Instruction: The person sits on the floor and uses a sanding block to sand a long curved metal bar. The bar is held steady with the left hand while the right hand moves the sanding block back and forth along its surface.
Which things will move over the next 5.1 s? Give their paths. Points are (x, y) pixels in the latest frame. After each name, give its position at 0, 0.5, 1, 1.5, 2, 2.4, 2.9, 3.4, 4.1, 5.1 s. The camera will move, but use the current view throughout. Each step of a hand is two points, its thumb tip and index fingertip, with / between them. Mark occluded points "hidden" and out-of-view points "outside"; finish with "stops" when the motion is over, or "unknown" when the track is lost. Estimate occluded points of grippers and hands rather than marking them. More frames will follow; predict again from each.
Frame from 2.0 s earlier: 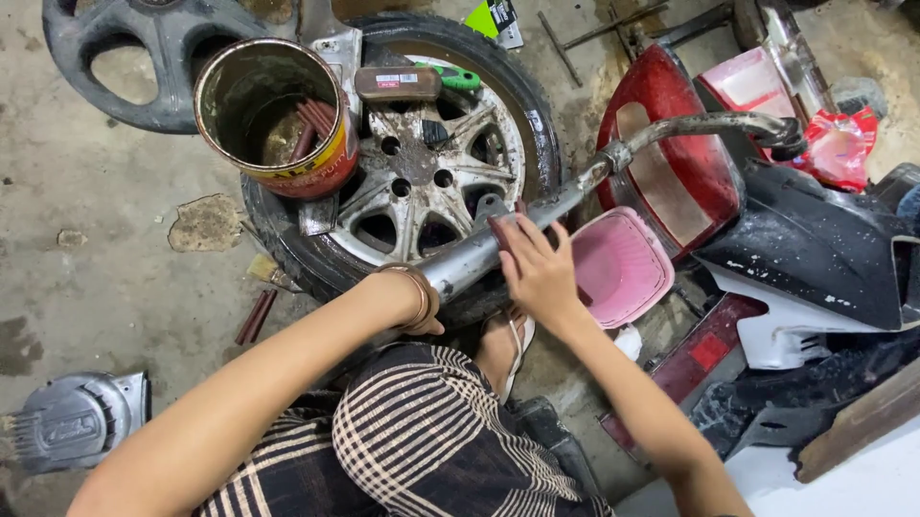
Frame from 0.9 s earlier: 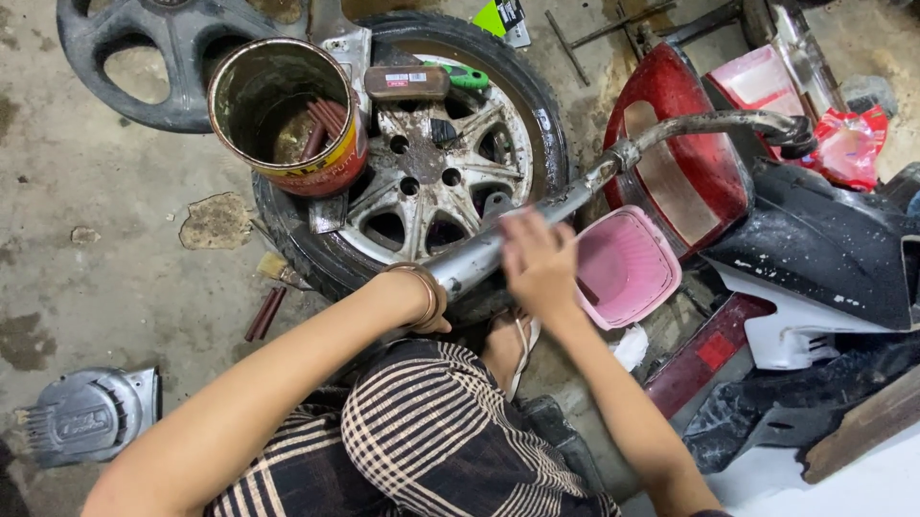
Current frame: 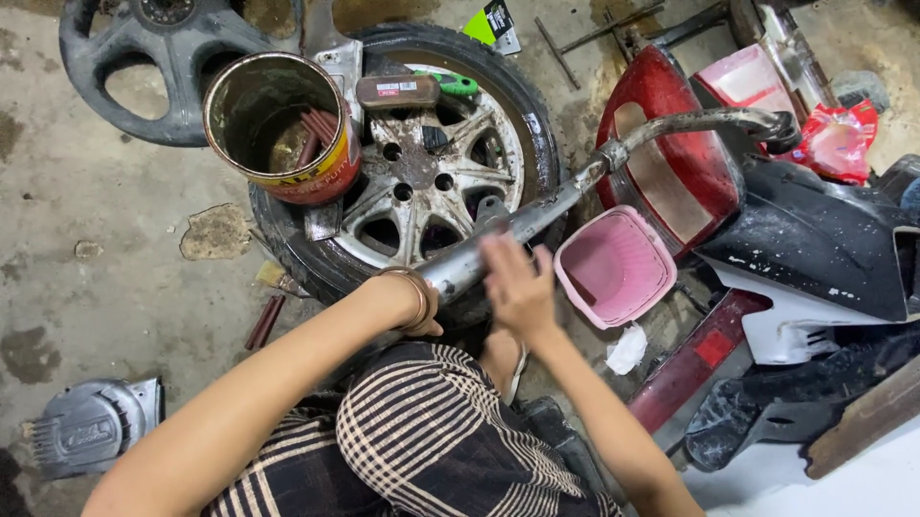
dark red sandpaper piece: (496, 231) (506, 242) (548, 210) (550, 197) (561, 195) (505, 225) (558, 192) (566, 188) (470, 249) (465, 252)
right hand: (488, 276)/(485, 243) (497, 278)/(496, 251) (530, 234)/(542, 203) (538, 212)/(541, 192) (549, 210)/(553, 188) (499, 244)/(496, 221) (551, 205)/(550, 187) (555, 202)/(556, 186) (465, 269)/(460, 247) (464, 284)/(456, 258)

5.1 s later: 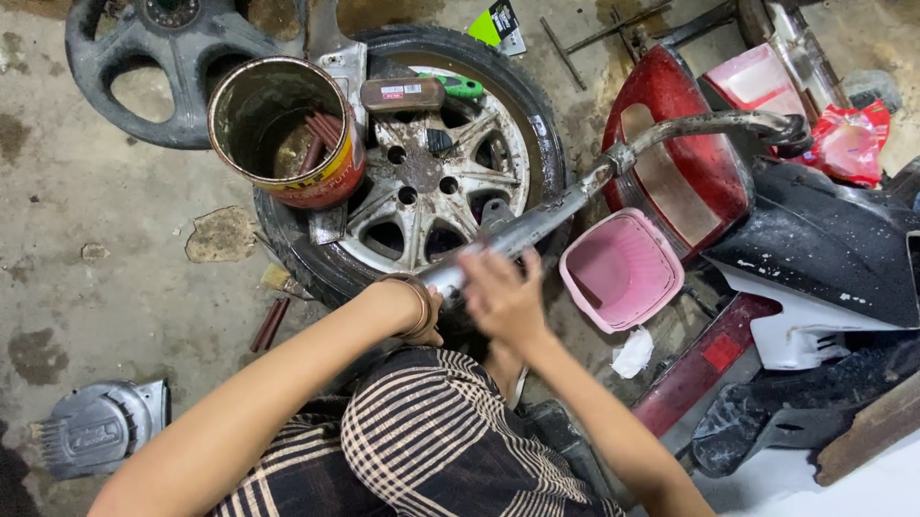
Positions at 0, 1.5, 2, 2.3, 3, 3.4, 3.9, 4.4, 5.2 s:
dark red sandpaper piece: (471, 254) (517, 237) (525, 223) (543, 204) (568, 194) (485, 241) (500, 237) (521, 223) (464, 272)
right hand: (471, 286)/(462, 260) (508, 271)/(510, 243) (517, 249)/(515, 221) (533, 222)/(529, 208) (562, 212)/(561, 191) (480, 265)/(473, 242) (501, 260)/(491, 240) (514, 248)/(512, 221) (461, 305)/(457, 278)

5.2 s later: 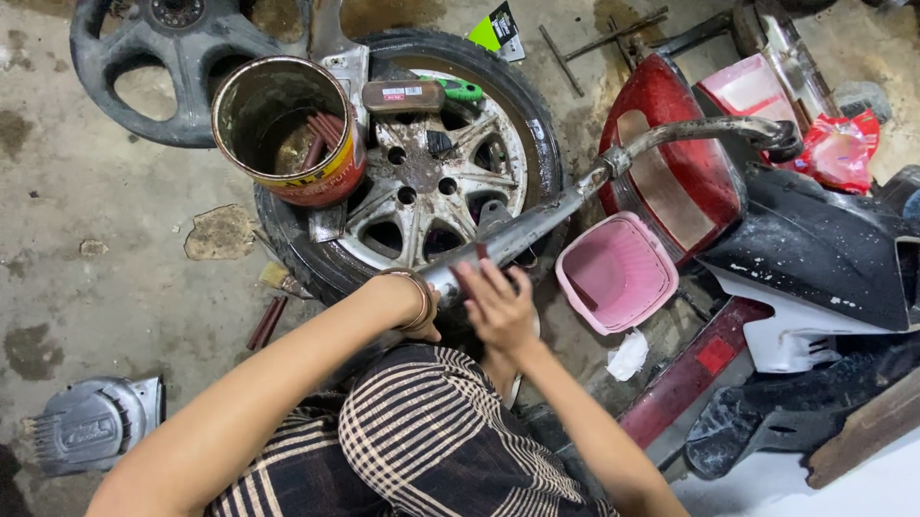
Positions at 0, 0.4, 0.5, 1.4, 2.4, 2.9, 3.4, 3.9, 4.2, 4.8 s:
dark red sandpaper piece: (470, 267) (560, 216) (515, 251) (559, 227) (569, 221) (606, 223) (524, 272) (508, 262) (510, 257) (517, 253)
left hand: (440, 338)/(431, 296) (438, 335)/(429, 295) (439, 336)/(428, 298) (441, 337)/(430, 293) (439, 335)/(425, 289) (436, 336)/(424, 299) (502, 255)/(511, 236) (496, 244)/(500, 238) (491, 238)/(490, 233) (490, 232)/(490, 223)
right hand: (467, 300)/(464, 273) (539, 239)/(554, 210) (486, 276)/(509, 241) (536, 222)/(571, 216) (555, 198)/(561, 212) (634, 218)/(625, 214) (536, 289)/(523, 263) (523, 283)/(524, 254) (517, 279)/(527, 257) (536, 271)/(550, 246)

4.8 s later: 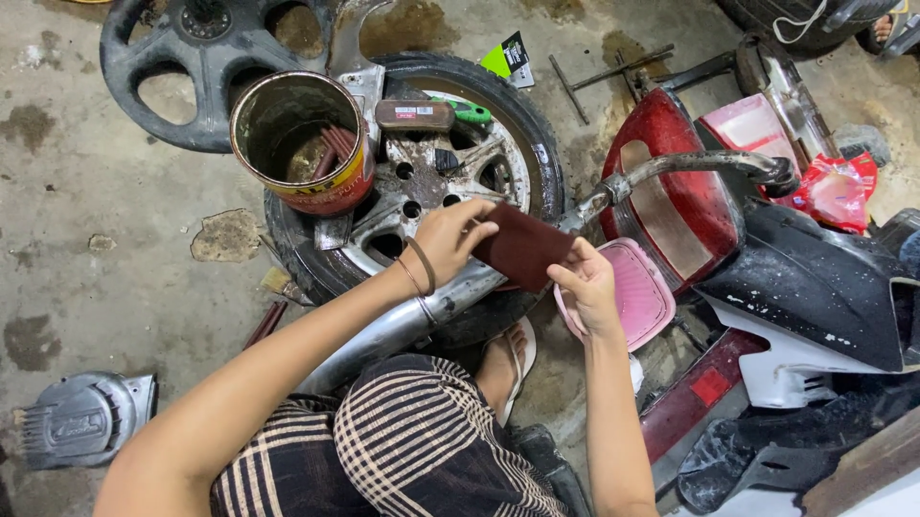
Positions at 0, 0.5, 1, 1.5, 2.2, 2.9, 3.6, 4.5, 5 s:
dark red sandpaper piece: (523, 247) (519, 247) (557, 216) (546, 218) (512, 223) (532, 222) (579, 184) (501, 242) (654, 253)
left hand: (498, 225)/(499, 218) (492, 223)/(493, 215) (491, 252)/(482, 216) (452, 317)/(441, 282) (447, 337)/(429, 281) (456, 324)/(443, 296) (442, 308)/(427, 290) (432, 312)/(423, 289) (438, 318)/(424, 295)
right hand: (541, 266)/(554, 244) (532, 271)/(537, 244) (545, 250)/(542, 221) (482, 263)/(525, 222) (477, 269)/(491, 242) (497, 263)/(520, 225) (535, 209)/(554, 188) (490, 251)/(483, 238) (652, 265)/(650, 259)

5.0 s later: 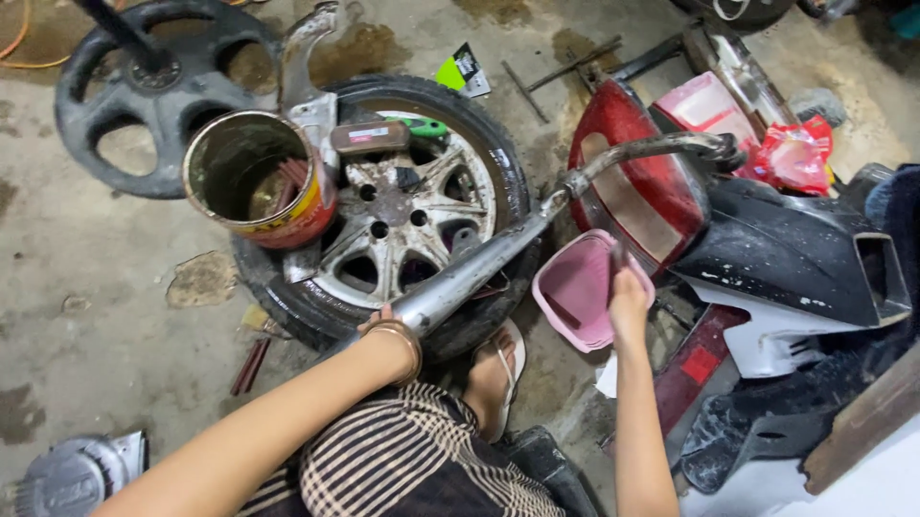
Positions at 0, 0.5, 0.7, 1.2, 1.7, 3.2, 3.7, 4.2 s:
dark red sandpaper piece: (620, 260) (572, 281) (593, 293) (593, 264) (540, 222) (543, 209) (541, 215) (555, 212)
left hand: (417, 349)/(402, 326) (409, 362)/(392, 338) (411, 362)/(396, 340) (435, 365)/(416, 334) (443, 361)/(424, 333) (440, 359)/(420, 329) (440, 360)/(417, 328) (435, 361)/(408, 326)
right hand: (618, 273)/(617, 266) (571, 290)/(571, 284) (603, 291)/(604, 281) (602, 271)/(602, 260) (505, 258)/(511, 246) (527, 232)/(533, 227) (524, 236)/(528, 229) (536, 236)/(539, 228)

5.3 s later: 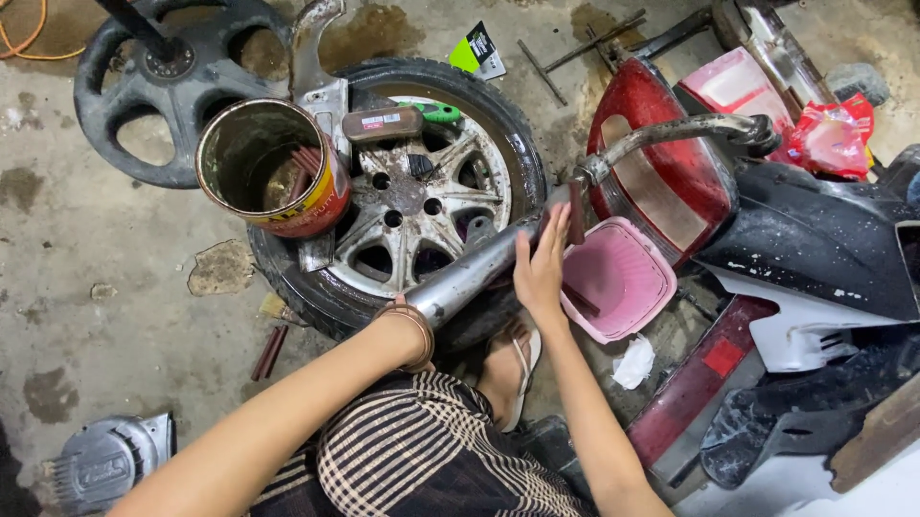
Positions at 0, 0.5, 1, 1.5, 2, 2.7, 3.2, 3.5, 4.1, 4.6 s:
dark red sandpaper piece: (569, 213) (559, 215) (536, 226) (527, 231) (499, 266) (527, 236) (516, 243) (522, 229) (491, 248) (464, 279)
left hand: (431, 357)/(399, 320) (432, 359)/(397, 322) (431, 343)/(399, 304) (428, 344)/(401, 299) (428, 354)/(409, 301) (403, 334)/(420, 296) (412, 339)/(417, 301) (406, 335)/(413, 300) (403, 365)/(419, 311) (408, 346)/(417, 314)
right hand: (513, 237)/(549, 206) (508, 232)/(545, 210) (485, 246)/(526, 221) (471, 257)/(515, 228) (449, 282)/(496, 253) (477, 267)/(514, 236) (474, 273)/(506, 240) (480, 261)/(511, 229) (449, 278)/(480, 248) (435, 292)/(482, 251)

